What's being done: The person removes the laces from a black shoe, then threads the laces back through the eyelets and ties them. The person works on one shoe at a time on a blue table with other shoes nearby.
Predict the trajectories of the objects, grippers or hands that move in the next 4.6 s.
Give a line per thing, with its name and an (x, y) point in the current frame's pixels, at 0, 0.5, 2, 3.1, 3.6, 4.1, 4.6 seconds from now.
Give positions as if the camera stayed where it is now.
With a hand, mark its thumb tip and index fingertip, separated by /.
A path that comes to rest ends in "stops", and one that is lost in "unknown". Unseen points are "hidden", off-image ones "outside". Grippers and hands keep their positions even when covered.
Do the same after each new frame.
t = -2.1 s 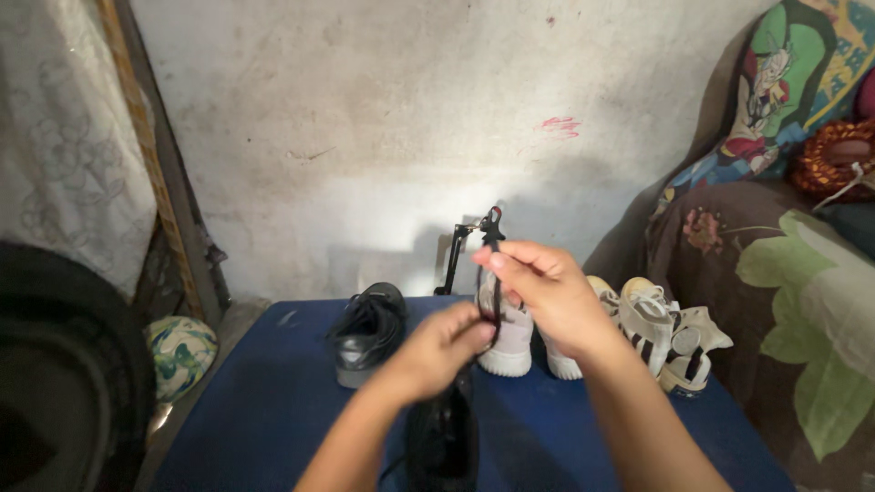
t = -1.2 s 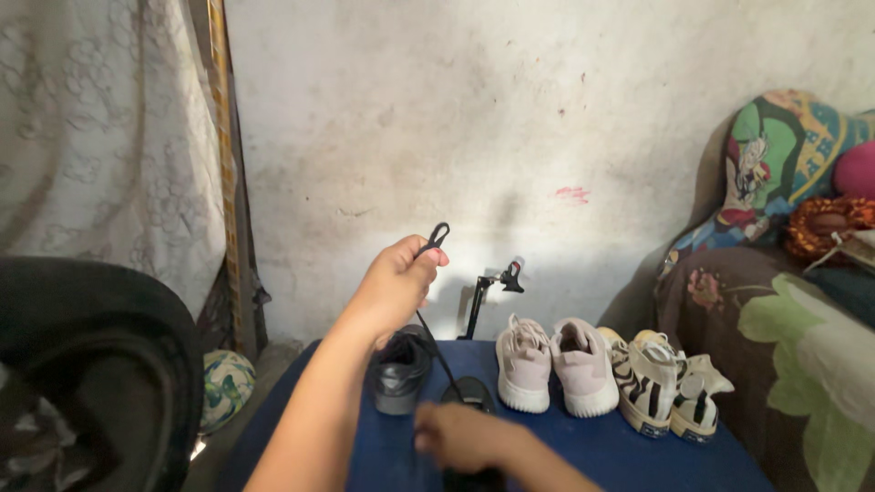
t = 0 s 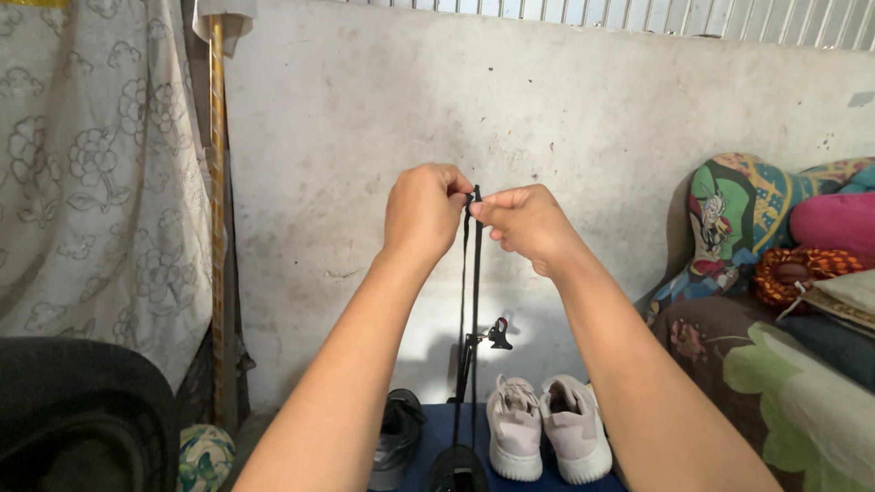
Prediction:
black shoelace: (470, 312) (481, 304) (521, 478) (530, 433) (533, 464) (538, 446) (523, 469)
black shoe: (458, 473) (458, 473) (467, 481) (474, 424) stops
left hand: (457, 194)/(464, 189) (483, 201)/(493, 217) (460, 448)/(459, 440) (470, 374)/(470, 389) (498, 402)/(498, 404) (470, 417)/(465, 413) (486, 414)/(486, 406)
right hand: (475, 209)/(476, 217) (487, 197)/(488, 209) (528, 427)/(524, 419) (527, 408)/(522, 423) (511, 411)/(512, 430) (516, 417)/(514, 417) (496, 413)/(493, 421)

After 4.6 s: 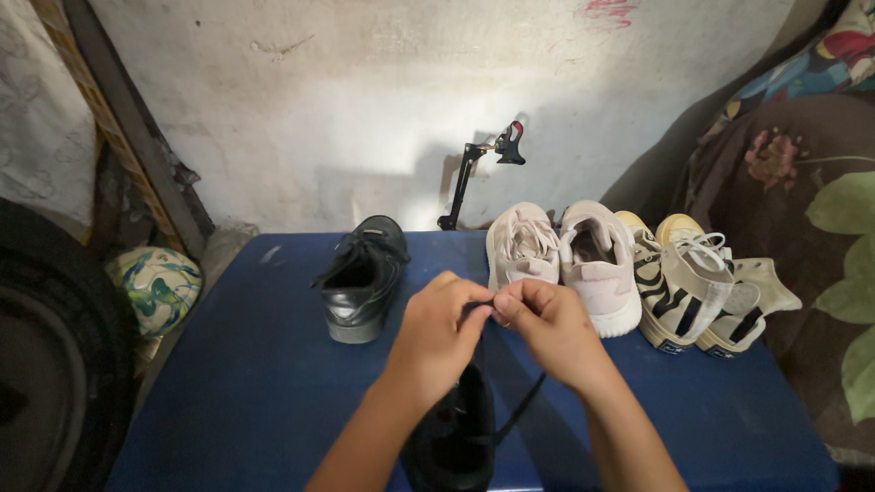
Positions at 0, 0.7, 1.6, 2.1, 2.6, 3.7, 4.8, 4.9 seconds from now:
black shoelace: (535, 387) (530, 399) (529, 408) (490, 305) (532, 397) (525, 413) (486, 349) (487, 348)
left hand: (485, 310)/(485, 298) (483, 310)/(482, 307) (484, 316)/(484, 318) (476, 305)/(485, 304) (479, 319)/(483, 330) (470, 328)/(473, 333) (473, 344)/(470, 342) (473, 345)/(470, 342)
right hand: (499, 300)/(494, 308) (500, 315)/(495, 307) (504, 320)/(500, 312) (483, 327)/(488, 316) (499, 330)/(490, 309) (484, 325)/(482, 325) (493, 361)/(481, 345) (493, 361)/(481, 345)

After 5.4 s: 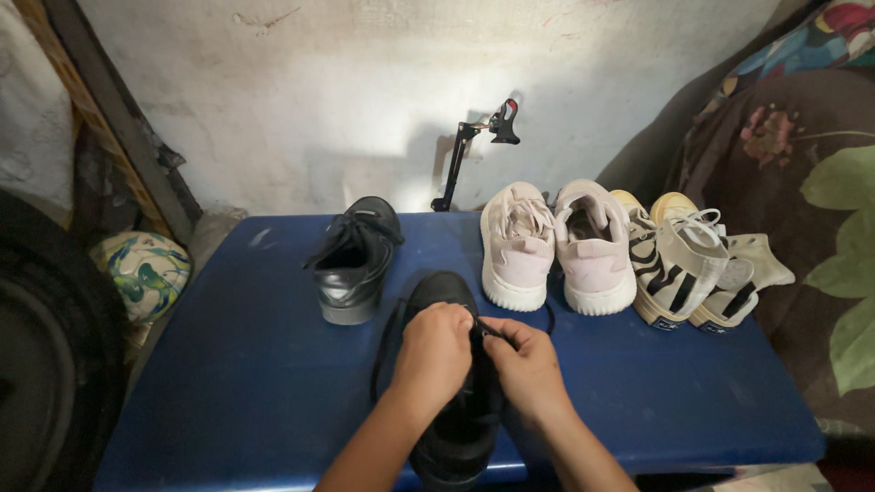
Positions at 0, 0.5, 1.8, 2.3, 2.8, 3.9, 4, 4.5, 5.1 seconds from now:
black shoelace: (485, 329) (506, 404) (475, 325) (472, 320) (510, 393) (510, 397) (510, 400) (509, 399) (515, 392)
left hand: (466, 320)/(465, 325) (471, 319)/(468, 321) (467, 316)/(471, 320) (459, 318)/(466, 313) (462, 315)/(466, 314) (462, 308)/(464, 313) (464, 311)/(466, 310) (470, 317)/(472, 314) (470, 301)/(470, 300)
right hand: (488, 338)/(476, 325) (490, 324)/(480, 319) (476, 342)/(484, 330) (472, 341)/(478, 292) (502, 296)/(493, 302) (480, 318)/(477, 309) (484, 314)/(481, 313) (490, 308)/(485, 330) (495, 299)/(490, 313)

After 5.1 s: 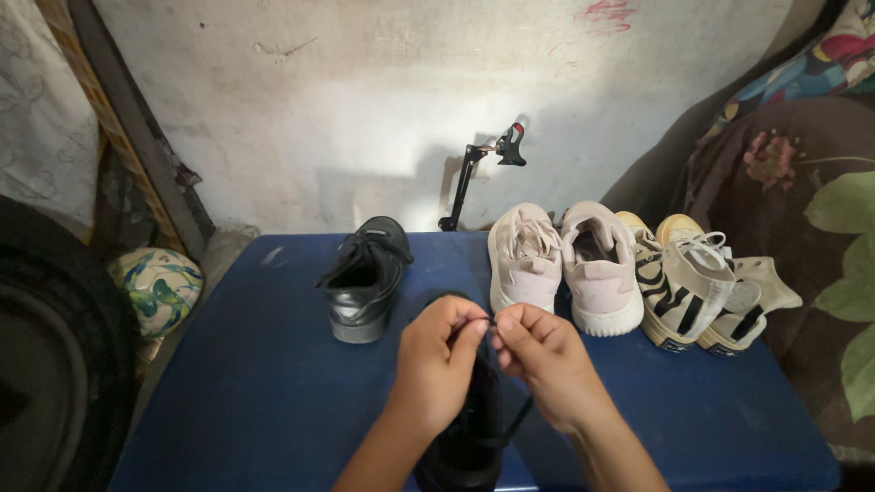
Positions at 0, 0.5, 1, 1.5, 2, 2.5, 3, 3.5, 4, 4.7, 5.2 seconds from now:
black shoelace: (522, 413) (513, 427) (526, 411) (523, 408) (482, 360) (491, 346) (492, 346) (490, 345) (486, 347) stops
left hand: (478, 321)/(477, 320) (477, 319)/(486, 322) (476, 334)/(486, 344) (486, 336)/(479, 320) (472, 328)/(468, 327) (479, 340)/(475, 338) (479, 347)/(474, 342) (476, 337)/(470, 334) (474, 337)/(473, 336) (473, 337)/(471, 338) (471, 336)/(467, 330)
right hand: (502, 319)/(497, 333) (485, 329)/(481, 340) (496, 336)/(490, 332) (491, 325)/(486, 328) (477, 367)/(482, 344) (494, 358)/(481, 347) (494, 357)/(482, 345) (492, 356)/(481, 345) (489, 355)/(480, 345) (489, 343)/(486, 346) (490, 341)/(491, 342)

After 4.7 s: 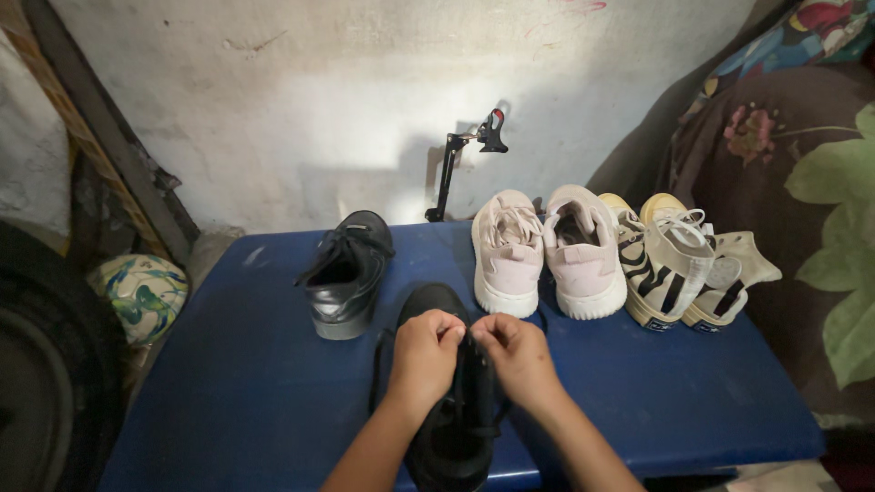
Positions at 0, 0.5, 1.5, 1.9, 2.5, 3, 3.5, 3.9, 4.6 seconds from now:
black shoelace: (470, 339) (470, 335) (452, 323) (462, 320) (505, 412) (469, 351) (462, 331) (467, 333) (470, 336)
left hand: (460, 329)/(459, 329) (459, 327)/(454, 321) (419, 308)/(413, 301) (457, 332)/(453, 303) (471, 328)/(467, 315) (457, 326)/(453, 325) (450, 326)/(448, 327) (455, 330)/(452, 331) (461, 332)/(460, 331)
right hand: (478, 333)/(475, 337) (478, 331)/(479, 332) (488, 345)/(479, 322) (472, 334)/(461, 314) (478, 316)/(473, 326) (471, 362)/(471, 341) (490, 349)/(476, 343) (487, 349)/(469, 338) (488, 348)/(471, 338)

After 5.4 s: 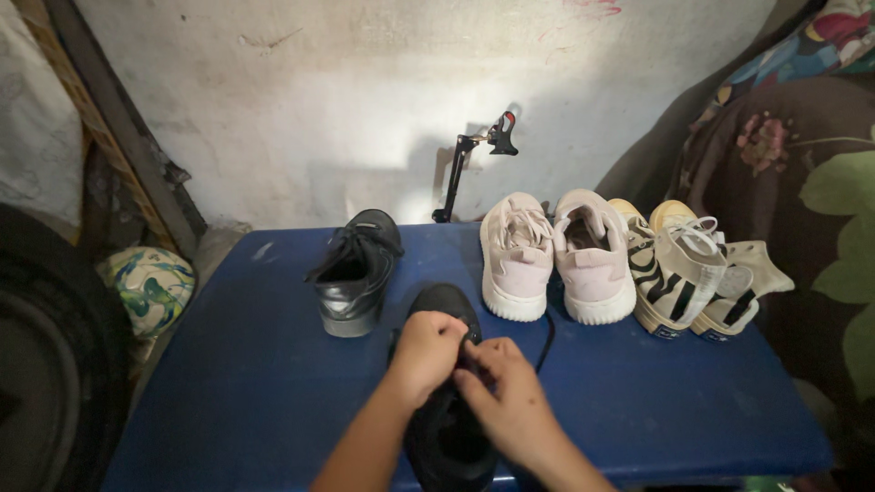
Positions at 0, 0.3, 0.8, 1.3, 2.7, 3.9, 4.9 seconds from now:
black shoelace: (470, 339) (472, 342) (471, 339) (474, 335) (469, 338) (468, 321) (463, 327)
left hand: (467, 326)/(468, 333) (467, 327)/(463, 333) (466, 329)/(463, 334) (466, 329)/(463, 333) (462, 336)/(464, 315) (434, 331)/(446, 290) (454, 321)/(451, 319)
right hand: (462, 378)/(461, 349) (485, 350)/(475, 347) (478, 341)/(478, 332) (486, 338)/(484, 333) (475, 365)/(479, 314) (482, 330)/(477, 318) (479, 344)/(490, 336)

